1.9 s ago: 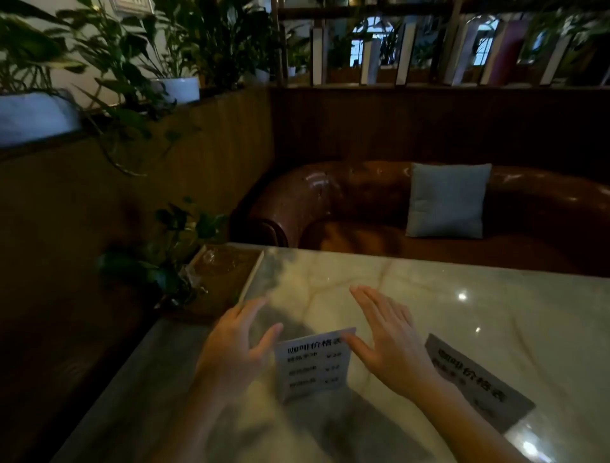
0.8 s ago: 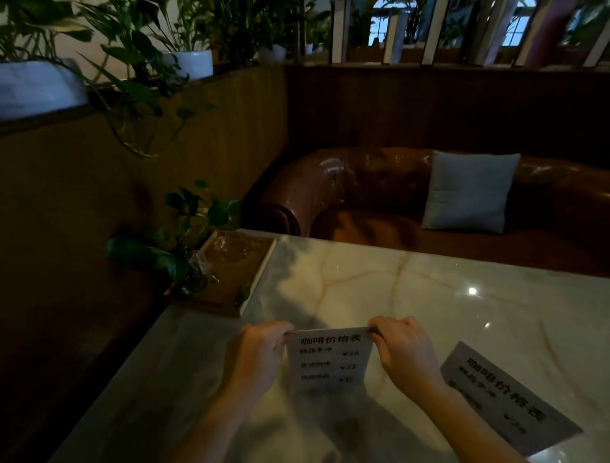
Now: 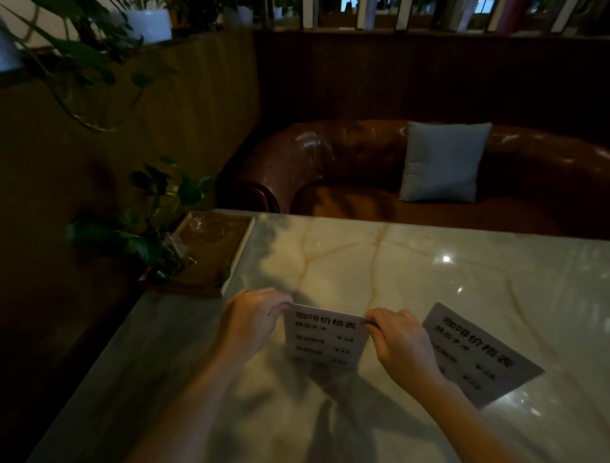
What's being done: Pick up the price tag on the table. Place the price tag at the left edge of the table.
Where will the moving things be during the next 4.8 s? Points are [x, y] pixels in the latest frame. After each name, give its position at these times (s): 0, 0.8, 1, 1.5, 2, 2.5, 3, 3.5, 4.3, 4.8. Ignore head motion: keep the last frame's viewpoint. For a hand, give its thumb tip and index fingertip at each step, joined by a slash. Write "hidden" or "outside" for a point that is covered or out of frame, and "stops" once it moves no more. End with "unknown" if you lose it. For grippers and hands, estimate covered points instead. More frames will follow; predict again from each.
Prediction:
white coffee price tag: [476, 356] [476, 356] [476, 356] [487, 367] [489, 368] [486, 371] [475, 377] [474, 378] [460, 378] [460, 378]
left hand: [288, 307]/[293, 304] [376, 298]/[376, 277] [420, 303]/[422, 280] [443, 306]/[447, 304] [436, 299]/[440, 310] [432, 314]/[435, 326] [419, 327]/[426, 335] [422, 330]/[415, 328] [320, 309]/[317, 296] [304, 308]/[307, 308]
right hand: [363, 325]/[364, 328] [445, 329]/[453, 299] [492, 345]/[506, 315] [522, 373]/[529, 351] [526, 362]/[525, 366] [532, 353]/[528, 355] [520, 359]/[513, 361] [505, 356]/[507, 354] [379, 325]/[380, 300] [358, 322]/[362, 318]

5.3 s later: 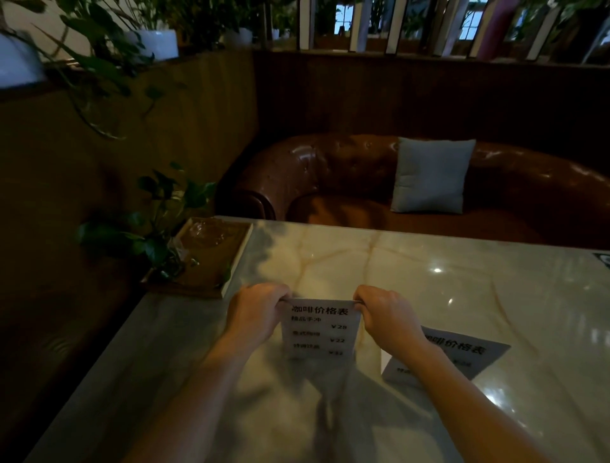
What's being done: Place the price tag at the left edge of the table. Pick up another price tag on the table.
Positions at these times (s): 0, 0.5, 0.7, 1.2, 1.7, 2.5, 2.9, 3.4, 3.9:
white coffee price tag: [320, 329] [272, 336] [243, 347] [159, 384] [70, 436] [64, 443] stops
left hand: [287, 302]/[290, 307] [245, 314]/[244, 323] [214, 333]/[214, 336] [116, 390]/[115, 395] outside outside [25, 423]/[4, 403] [221, 338]/[213, 307] [384, 316]/[381, 291]
right hand: [355, 298]/[355, 303] [304, 288]/[306, 289] [272, 291]/[275, 293] [177, 311]/[176, 310] [82, 355]/[81, 346] [69, 368]/[67, 354] [121, 350]/[105, 313] [285, 317]/[284, 279] [453, 329]/[461, 292]

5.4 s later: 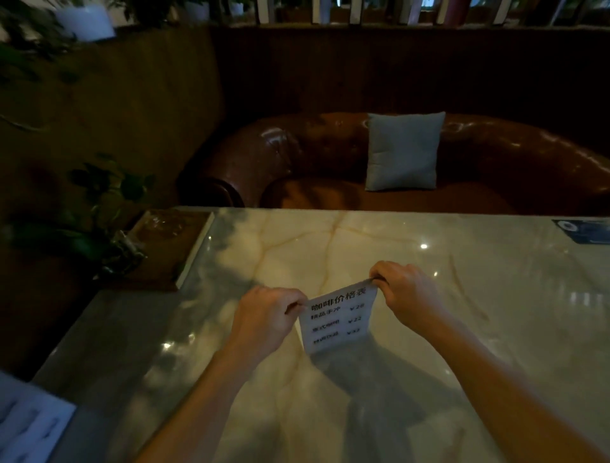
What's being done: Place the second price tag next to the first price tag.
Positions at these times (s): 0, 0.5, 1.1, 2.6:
white coffee price tag: [336, 317] [231, 313] [110, 314] [57, 336]
left hand: [305, 302]/[308, 301] [203, 310]/[205, 308] [72, 321]/[78, 316] [21, 338]/[15, 342]
right hand: [376, 276]/[374, 279] [259, 258]/[260, 260] [138, 262]/[136, 258] [72, 280]/[70, 275]

